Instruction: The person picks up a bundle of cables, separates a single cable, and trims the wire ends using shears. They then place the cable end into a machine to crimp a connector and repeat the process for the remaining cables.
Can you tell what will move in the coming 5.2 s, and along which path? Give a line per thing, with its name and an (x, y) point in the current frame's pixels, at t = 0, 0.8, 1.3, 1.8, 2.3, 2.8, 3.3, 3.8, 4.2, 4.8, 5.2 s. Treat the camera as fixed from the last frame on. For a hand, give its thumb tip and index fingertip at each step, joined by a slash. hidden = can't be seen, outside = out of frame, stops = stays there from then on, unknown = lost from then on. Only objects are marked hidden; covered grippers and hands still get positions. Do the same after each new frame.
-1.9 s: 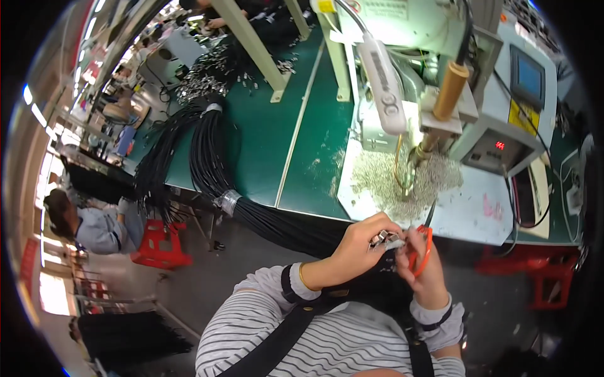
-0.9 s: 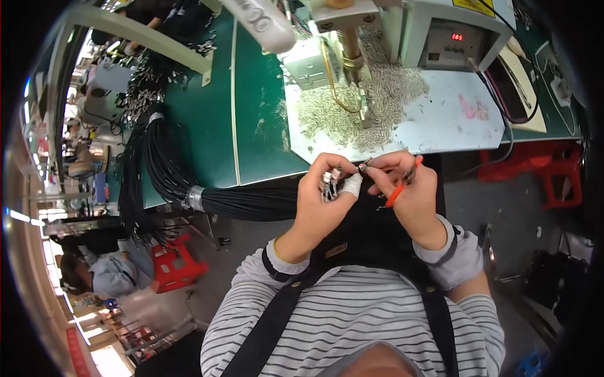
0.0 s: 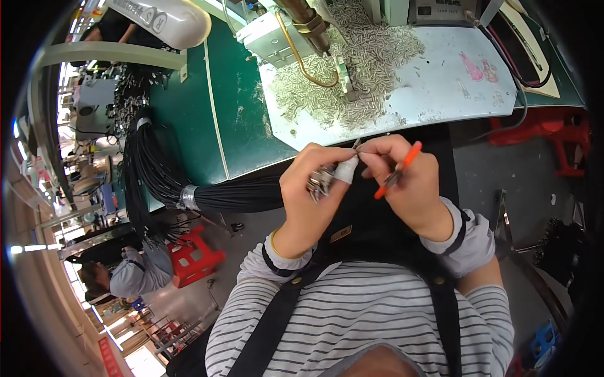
orange-handled shears: (396, 172) (372, 172) (372, 172) (386, 70) (366, 67) (377, 82) (383, 137) (381, 194) (395, 158) (390, 139) (387, 170)
bunch of black cables with metal connectors: (320, 182) (301, 166) (305, 144) (300, 84) (293, 84) (292, 93) (324, 166) (298, 170) (319, 184) (330, 182) (301, 164)
left hand: (347, 167)/(342, 151) (340, 162)/(336, 145) (345, 144)/(343, 134) (324, 80)/(324, 78) (324, 80)/(319, 82) (326, 96)/(326, 88) (353, 162)/(358, 144) (337, 162)/(331, 154) (337, 169)/(334, 153) (349, 167)/(345, 151) (343, 159)/(339, 144)
right hand: (367, 157)/(367, 150) (353, 182)/(374, 172) (352, 179)/(373, 184) (364, 71)/(366, 80) (349, 75)/(350, 79) (355, 81)/(358, 89) (362, 137)/(357, 126) (365, 155)/(360, 143) (363, 148)/(358, 144) (365, 143)/(362, 149) (367, 170)/(381, 169)

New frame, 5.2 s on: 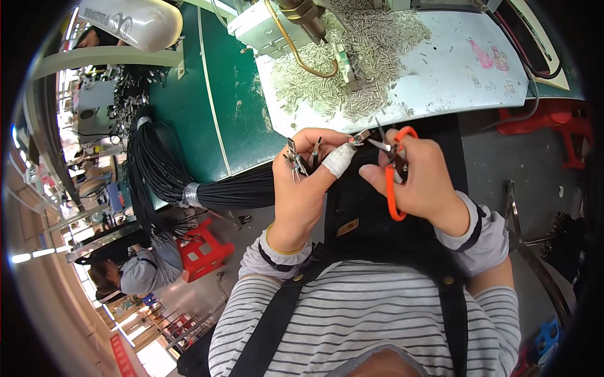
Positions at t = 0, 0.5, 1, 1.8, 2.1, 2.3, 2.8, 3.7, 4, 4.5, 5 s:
orange-handled shears: (394, 165) (394, 153) (376, 52) (407, 75) (386, 127) (402, 132) (422, 211) (412, 134) (451, 149) (393, 159) (401, 155)
bunch of black cables with metal connectors: (302, 160) (301, 113) (292, 69) (282, 107) (324, 158) (305, 153) (296, 165) (317, 175) (315, 165) (326, 175) (302, 164)
left hand: (347, 154)/(342, 138) (340, 114)/(339, 103) (324, 68)/(319, 63) (328, 104)/(332, 89) (347, 140)/(353, 119) (340, 149)/(347, 133) (327, 154)/(335, 144) (351, 160)/(349, 145) (348, 157)/(342, 142) (355, 159)/(351, 146) (349, 155)/(348, 141)
right hand: (373, 165)/(388, 163) (370, 151)/(381, 155) (352, 58)/(356, 63) (378, 78)/(378, 74) (377, 121)/(374, 110) (376, 137)/(372, 123) (397, 178)/(384, 173) (372, 144)/(371, 141) (405, 126)/(404, 116) (374, 145)/(373, 138) (372, 158)/(382, 156)

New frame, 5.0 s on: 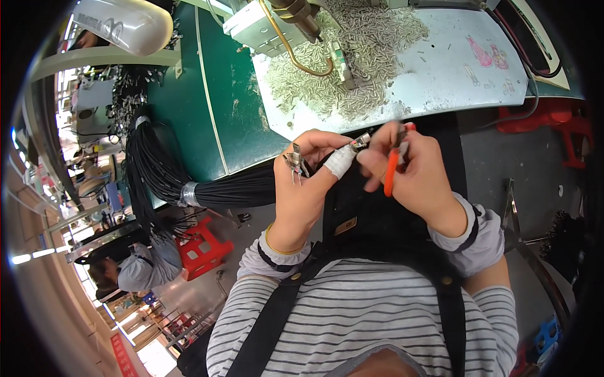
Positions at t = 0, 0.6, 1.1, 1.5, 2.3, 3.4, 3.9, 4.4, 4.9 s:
orange-handled shears: (397, 154) (383, 166) (365, 52) (363, 55) (404, 149) (420, 140) (419, 117) (429, 132) (385, 186)
bunch of black cables with metal connectors: (297, 163) (297, 138) (283, 70) (280, 70) (269, 157) (287, 168) (294, 169) (293, 178) (300, 190)
left hand: (345, 154)/(344, 140) (343, 134)/(340, 121) (321, 68)/(316, 65) (317, 67)/(307, 68) (321, 130)/(311, 116) (334, 142)/(324, 131) (343, 150)/(335, 135) (341, 149)/(331, 135) (339, 146)/(323, 133)
right hand: (367, 157)/(378, 155) (364, 170)/(380, 172) (350, 58)/(357, 61) (346, 61)/(349, 59) (372, 131)/(381, 170) (380, 116)/(374, 133) (382, 101)/(365, 101) (410, 109)/(394, 159) (384, 160)/(424, 228)

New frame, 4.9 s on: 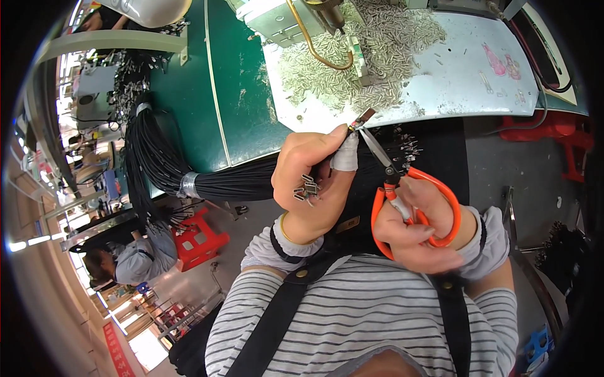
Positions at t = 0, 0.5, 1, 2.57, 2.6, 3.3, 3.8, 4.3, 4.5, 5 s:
orange-handled shears: (398, 188) (390, 187) (416, 177) (417, 174) (417, 174) (400, 169) (424, 134) (387, 52) (384, 52) (417, 90)
bunch of black cables with metal connectors: (309, 188) (317, 192) (306, 182) (312, 157) (312, 158) (307, 162) (292, 87) (294, 58) (293, 60) (296, 93)
left hand: (351, 143)/(337, 130) (349, 142)/(341, 132) (349, 142)/(337, 129) (363, 152)/(359, 131) (366, 154)/(360, 134) (360, 152)/(358, 137) (343, 86)/(340, 82) (336, 61)/(327, 57) (336, 62)/(325, 58) (343, 91)/(338, 83)
right hand: (399, 161)/(434, 233) (397, 157)/(425, 228) (411, 160)/(421, 223) (384, 149)/(382, 139) (385, 151)/(382, 141) (383, 168)/(406, 172) (389, 122)/(399, 135) (362, 58)/(370, 58) (361, 58)/(367, 57) (386, 81)/(388, 85)

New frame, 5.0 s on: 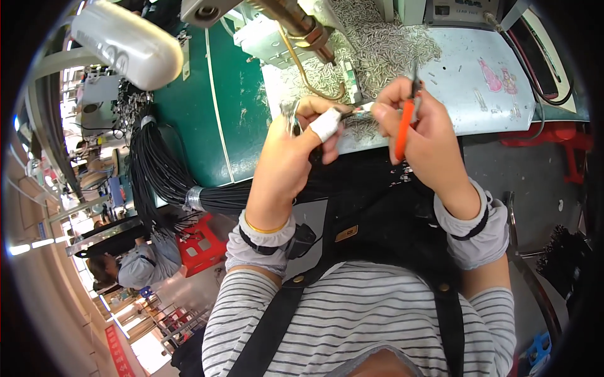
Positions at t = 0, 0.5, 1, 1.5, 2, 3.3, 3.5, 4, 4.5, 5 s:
orange-handled shears: (410, 113) (413, 149) (408, 160) (400, 193) (401, 177) (378, 70) (375, 71) (395, 91) (413, 139) (416, 184)
bunch of black cables with metal connectors: (293, 118) (346, 153) (345, 169) (303, 174) (314, 181) (292, 86) (289, 85) (293, 101) (336, 154) (307, 167)
left hand: (338, 116)/(334, 106) (362, 167)/(365, 149) (363, 175)/(371, 162) (350, 169)/(349, 155) (355, 173)/(351, 159) (331, 85)/(329, 80) (330, 86)/(325, 84) (331, 102)/(338, 97) (360, 162)/(367, 146) (356, 164)/(352, 143)
right hand: (379, 105)/(382, 108) (375, 153)/(369, 148) (375, 152)/(366, 144) (376, 168)/(372, 157) (375, 163)/(375, 157) (359, 75)/(363, 81) (357, 77)/(360, 80) (373, 90)/(375, 89) (374, 157)/(371, 132) (378, 161)/(379, 148)

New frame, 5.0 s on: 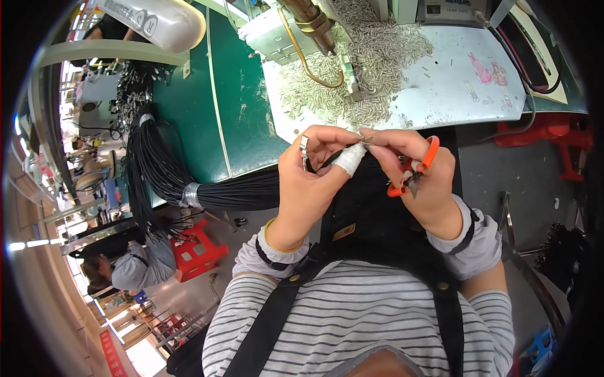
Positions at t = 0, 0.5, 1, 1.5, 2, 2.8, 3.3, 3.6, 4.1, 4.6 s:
orange-handled shears: (413, 170) (411, 160) (386, 164) (374, 64) (373, 66) (390, 129) (409, 166) (405, 158) (382, 169) (402, 86)
bunch of black cables with metal connectors: (307, 156) (306, 150) (304, 141) (301, 82) (300, 81) (349, 151) (336, 154) (335, 158) (332, 153) (322, 89)
left hand: (354, 151)/(350, 132) (355, 154)/(350, 139) (350, 144)/(346, 127) (330, 79)/(329, 74) (328, 79)/(322, 73) (362, 151)/(366, 141) (351, 156)/(348, 133) (355, 156)/(353, 139) (348, 152)/(345, 135) (333, 84)/(331, 77)
right hand: (375, 149)/(376, 135) (376, 150)/(382, 144) (372, 167)/(393, 173) (359, 69)/(367, 77) (354, 71)/(358, 73) (370, 124)/(371, 110) (376, 147)/(371, 134) (372, 145)/(373, 132) (368, 173)/(390, 171) (374, 86)/(379, 99)

